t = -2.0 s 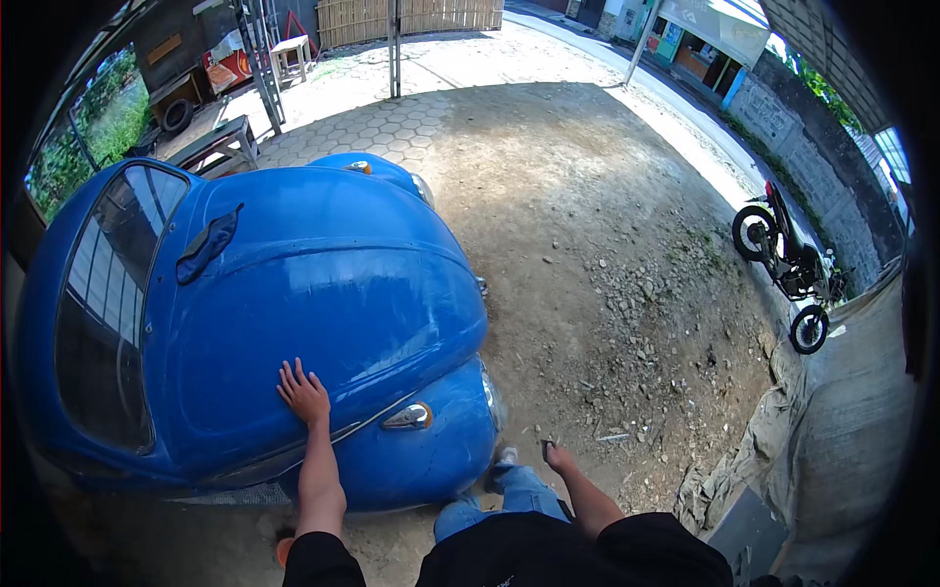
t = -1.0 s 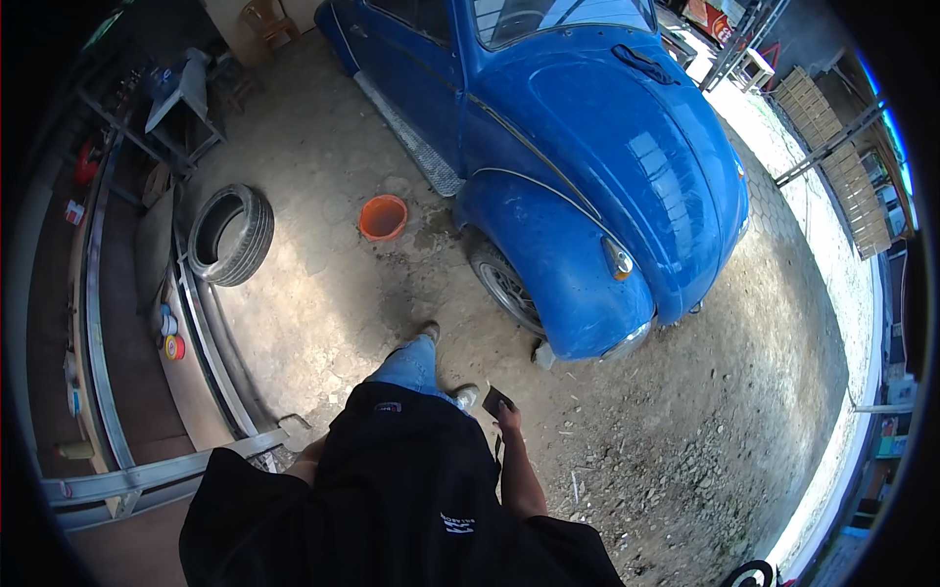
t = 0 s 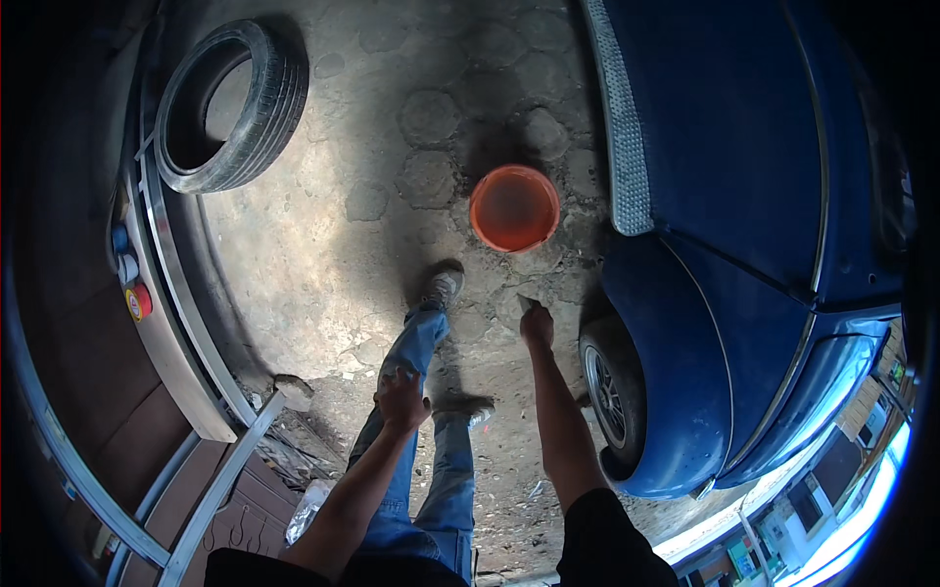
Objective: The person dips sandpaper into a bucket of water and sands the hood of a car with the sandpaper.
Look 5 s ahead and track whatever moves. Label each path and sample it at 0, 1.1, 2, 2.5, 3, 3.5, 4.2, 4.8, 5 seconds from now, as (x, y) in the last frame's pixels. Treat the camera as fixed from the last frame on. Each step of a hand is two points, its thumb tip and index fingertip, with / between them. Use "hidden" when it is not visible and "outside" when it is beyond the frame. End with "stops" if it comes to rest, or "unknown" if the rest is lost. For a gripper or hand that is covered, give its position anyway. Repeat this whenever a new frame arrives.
gray sandpaper sheet: (527, 304) (568, 322) (604, 525) (684, 487) (734, 462) (751, 456) (747, 456) (762, 461) (777, 447)
left hand: (427, 402)/(415, 371) (442, 349)/(425, 330) (637, 450)/(636, 444) (735, 444)/(739, 441) (756, 438)/(768, 436) (754, 438)/(765, 434) stops
right hand: (529, 304)/(528, 300) (571, 324)/(565, 315) (605, 524)/(605, 514) (685, 486)/(683, 476) (720, 458)/(731, 456) (745, 449)/(746, 446) (739, 453)/(741, 449) (762, 448)/(762, 448) (774, 443)/(783, 432)

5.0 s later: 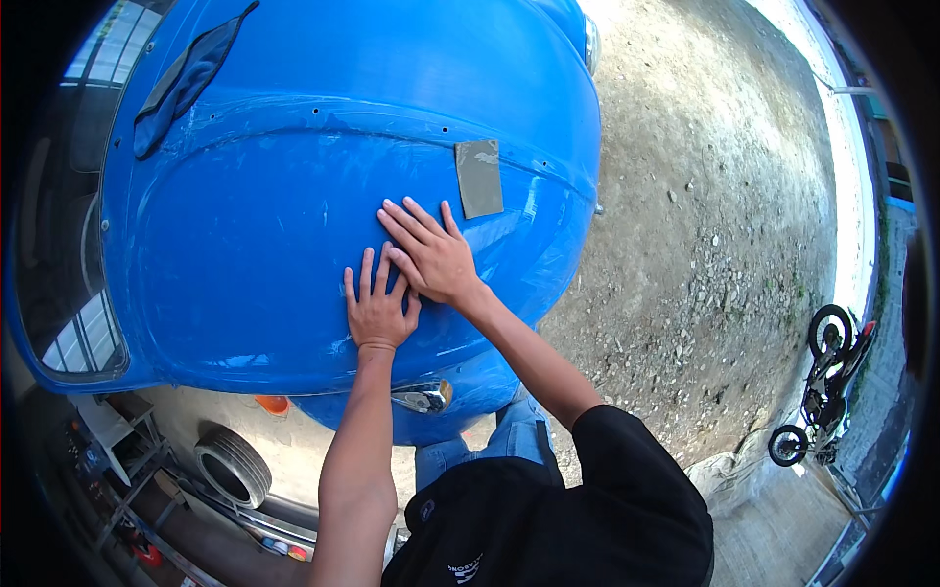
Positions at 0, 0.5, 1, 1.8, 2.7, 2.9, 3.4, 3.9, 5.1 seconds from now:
gray sandpaper sheet: (479, 178) (421, 135) (378, 141) (476, 153) (342, 112) (473, 154) (490, 164) (440, 130) (563, 239)
right hand: (407, 241)/(401, 203) (395, 173)/(389, 130) (498, 225)/(495, 186) (461, 197)/(454, 155) (336, 161)/(316, 128) (470, 197)/(459, 161) (475, 206)/(471, 166) (440, 174)/(423, 143) (537, 262)/(552, 236)

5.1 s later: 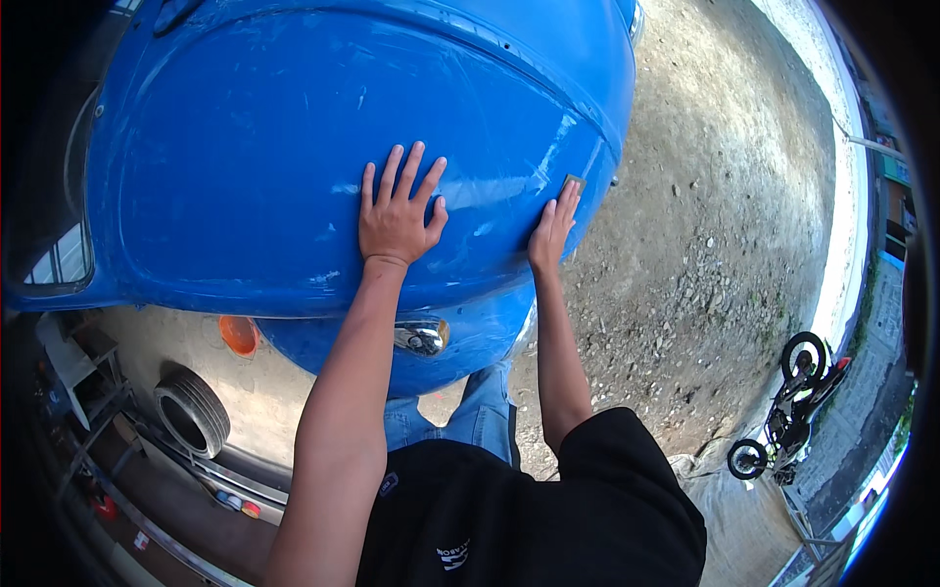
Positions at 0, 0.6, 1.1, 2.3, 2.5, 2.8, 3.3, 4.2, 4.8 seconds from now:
gray sandpaper sheet: (571, 192) (551, 244) (568, 235) (583, 218) (538, 204) (605, 194) (608, 173) (593, 159) (551, 139)
left hand: (436, 200)/(444, 161) (418, 186)/(426, 149) (399, 181)/(407, 145) (365, 199)/(359, 160) (362, 199)/(355, 160) unknown
right hand: (545, 208)/(562, 185) (537, 233)/(551, 225) (545, 234)/(557, 225) (552, 220)/(562, 211) (506, 234)/(516, 203) (577, 185)/(581, 180) (585, 169)/(587, 164) (547, 149)/(570, 144) (498, 166)/(514, 133)

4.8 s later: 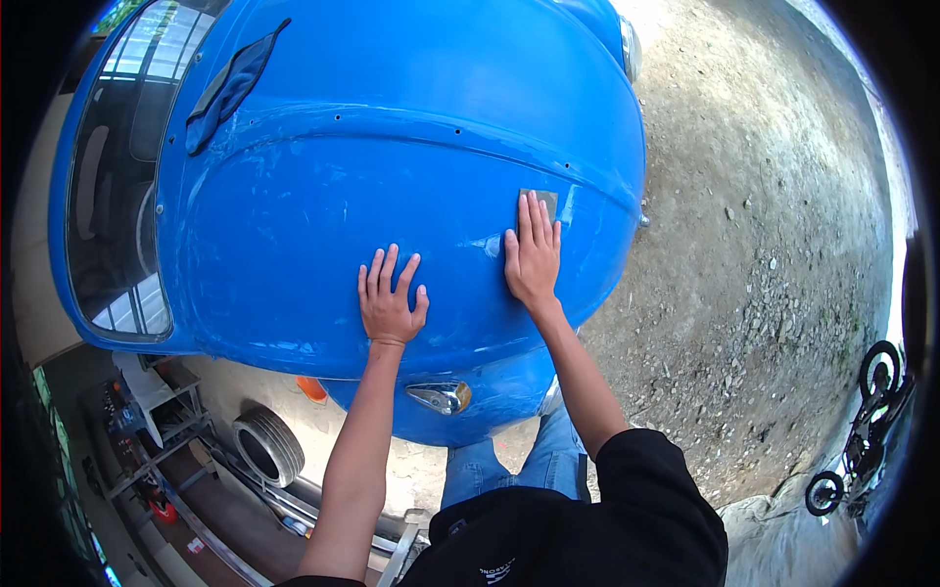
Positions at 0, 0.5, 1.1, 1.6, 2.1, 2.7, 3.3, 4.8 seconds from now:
gray sandpaper sheet: (540, 208) (460, 296) (457, 323) (465, 141) (417, 272) (449, 249) (450, 241) (448, 240)
left hand: (418, 286)/(419, 255) (419, 271)/(416, 248) (326, 327)/(316, 301) unknown
right hand: (503, 241)/(513, 205) (448, 312)/(450, 276) (441, 331)/(461, 297) (436, 147)/(473, 111) (388, 361)/(383, 329) (455, 244)/(479, 231) (459, 212)/(465, 205) (449, 211)/(467, 199)

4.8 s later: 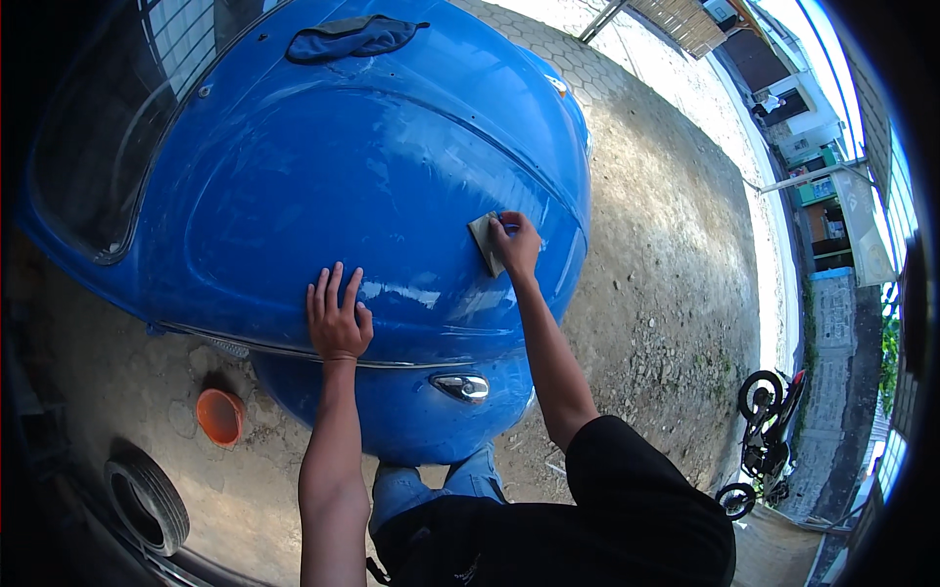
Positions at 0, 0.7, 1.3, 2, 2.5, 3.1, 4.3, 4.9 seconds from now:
gray sandpaper sheet: (488, 242) (488, 244) (491, 243) (484, 243) (455, 270) (422, 269) hidden (504, 408)
right hand: (492, 222)/(503, 218) (489, 231)/(507, 222) (490, 235)/(507, 228) (492, 242)/(487, 227) (450, 292)/(448, 258) (429, 276)/(426, 246) (426, 371)/(412, 363) (503, 398)/(496, 393)

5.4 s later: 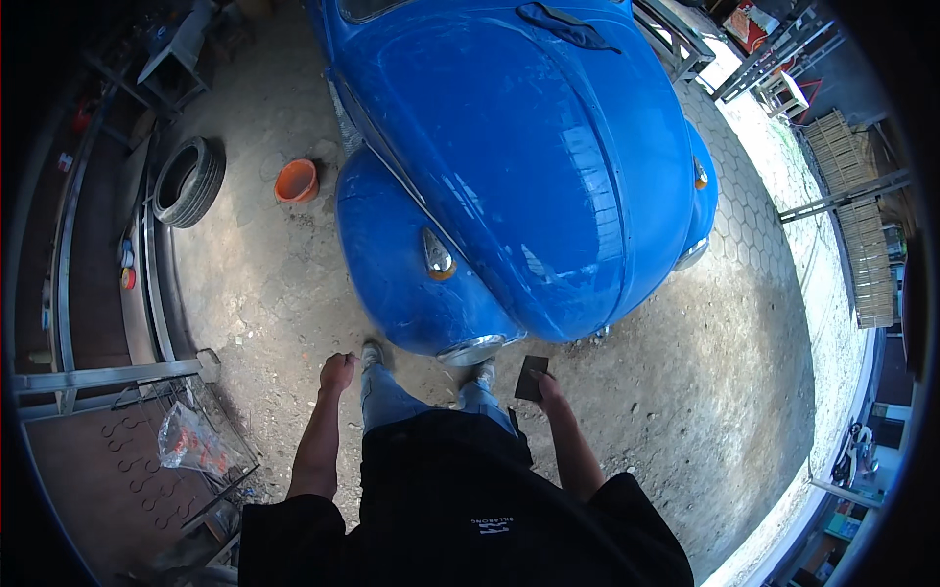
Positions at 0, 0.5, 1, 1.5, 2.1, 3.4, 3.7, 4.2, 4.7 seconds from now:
gray sandpaper sheet: (532, 377) (586, 376) (603, 222) (556, 137) (580, 140) (519, 73) (525, 61) (513, 58) (499, 38)
left hand: (355, 351)/(356, 361) (411, 336)/(412, 337) (491, 175)/(484, 155) (507, 184)/(492, 168) unknown
right hand: (533, 370)/(533, 368) (583, 371)/(588, 368) (609, 238)/(607, 219) (554, 148)/(548, 125) (575, 154)/(571, 132) (505, 97)/(496, 80) (518, 90)/(504, 76) (509, 84)/(499, 69) (492, 62)/(481, 50)

